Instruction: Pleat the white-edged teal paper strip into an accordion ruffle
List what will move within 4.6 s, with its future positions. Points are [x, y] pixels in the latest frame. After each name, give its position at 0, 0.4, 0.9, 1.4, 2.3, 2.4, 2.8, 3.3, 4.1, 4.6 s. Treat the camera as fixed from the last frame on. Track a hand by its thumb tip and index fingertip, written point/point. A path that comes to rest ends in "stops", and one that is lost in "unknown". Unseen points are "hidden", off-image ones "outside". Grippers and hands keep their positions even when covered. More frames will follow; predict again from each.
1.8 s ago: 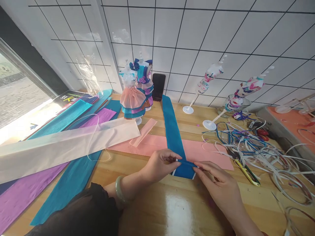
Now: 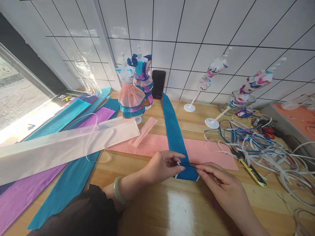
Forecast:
left hand: [185, 170]/[186, 158] [187, 173]/[188, 172] [186, 169]/[186, 169] [186, 165]/[185, 165] [183, 163]/[182, 164] [182, 163]/[183, 164] [183, 166]/[183, 166] [186, 166]/[181, 167] [186, 172]/[187, 169] [191, 181]/[190, 173]

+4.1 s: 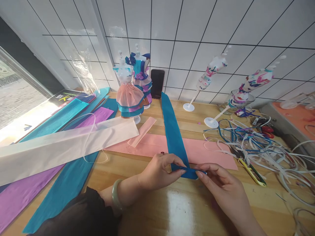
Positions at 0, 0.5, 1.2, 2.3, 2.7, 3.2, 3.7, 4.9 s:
left hand: [186, 172]/[186, 169] [191, 181]/[189, 173] [186, 173]/[190, 175] [186, 171]/[187, 174] [184, 170]/[185, 173] [184, 165]/[182, 166] [185, 164]/[181, 164] [186, 170]/[183, 165]

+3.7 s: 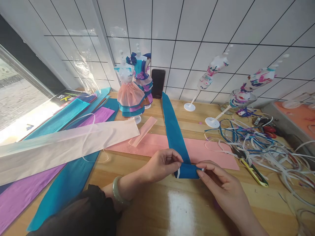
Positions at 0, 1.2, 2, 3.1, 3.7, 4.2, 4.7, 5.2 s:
left hand: [186, 164]/[182, 164] [187, 170]/[184, 165] [185, 166]/[184, 167] [186, 173]/[187, 175] [186, 175]/[189, 176] [186, 171]/[186, 169] [185, 169]/[185, 167] [184, 167]/[184, 166]
right hand: [199, 172]/[196, 168] [200, 173]/[194, 169] [200, 173]/[196, 169] [196, 175]/[190, 173] [193, 177]/[187, 167] [198, 175]/[192, 171] [199, 174]/[196, 169] [201, 173]/[199, 169]

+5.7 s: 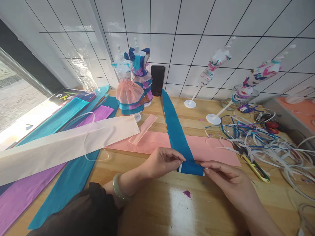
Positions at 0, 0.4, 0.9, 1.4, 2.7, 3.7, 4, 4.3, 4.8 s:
left hand: [186, 163]/[187, 163] [187, 164]/[188, 163] [187, 165]/[184, 164] [189, 171]/[190, 163] [190, 172]/[191, 168] [186, 163]/[186, 163] [186, 160]/[185, 160] [185, 160]/[187, 161] [186, 161]/[189, 162]
right hand: [205, 169]/[201, 166] [205, 169]/[200, 165] [201, 168]/[199, 165] [201, 174]/[195, 173] [198, 172]/[195, 167] [201, 170]/[198, 164] [203, 170]/[196, 167] [198, 172]/[195, 166] [198, 173]/[196, 157]

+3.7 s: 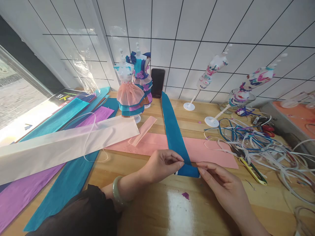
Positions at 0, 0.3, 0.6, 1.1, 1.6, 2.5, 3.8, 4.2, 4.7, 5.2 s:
left hand: [185, 164]/[185, 165] [184, 162]/[184, 162] [184, 162]/[185, 163] [185, 162]/[187, 163] [184, 164]/[187, 163] [186, 170]/[188, 166] [184, 167]/[183, 167] [188, 176]/[186, 173] [187, 175]/[188, 174] [185, 169]/[185, 170]
right hand: [200, 172]/[196, 166] [202, 172]/[194, 169] [197, 173]/[193, 167] [197, 175]/[194, 159] [197, 176]/[193, 174] [197, 172]/[196, 167] [199, 171]/[197, 170] [195, 175]/[193, 175] [195, 176]/[189, 175] [197, 173]/[193, 170]

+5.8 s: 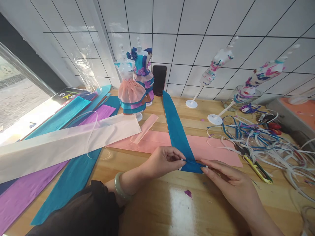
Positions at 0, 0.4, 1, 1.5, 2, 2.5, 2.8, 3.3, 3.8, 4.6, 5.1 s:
left hand: [188, 164]/[186, 162] [187, 163]/[185, 162] [187, 163]/[187, 162] [187, 161]/[187, 165] [189, 168]/[185, 166] [188, 171]/[189, 165] [188, 172]/[191, 166] [188, 169]/[188, 172] [187, 168]/[190, 170] [186, 164]/[189, 165] [184, 162]/[188, 166]
right hand: [204, 170]/[199, 162] [204, 170]/[200, 165] [205, 170]/[201, 166] [207, 172]/[202, 167] [203, 171]/[204, 170] [197, 174]/[198, 167] [197, 174]/[196, 170] [199, 172]/[197, 167] [199, 172]/[196, 166] [203, 171]/[197, 168] [202, 172]/[196, 171]

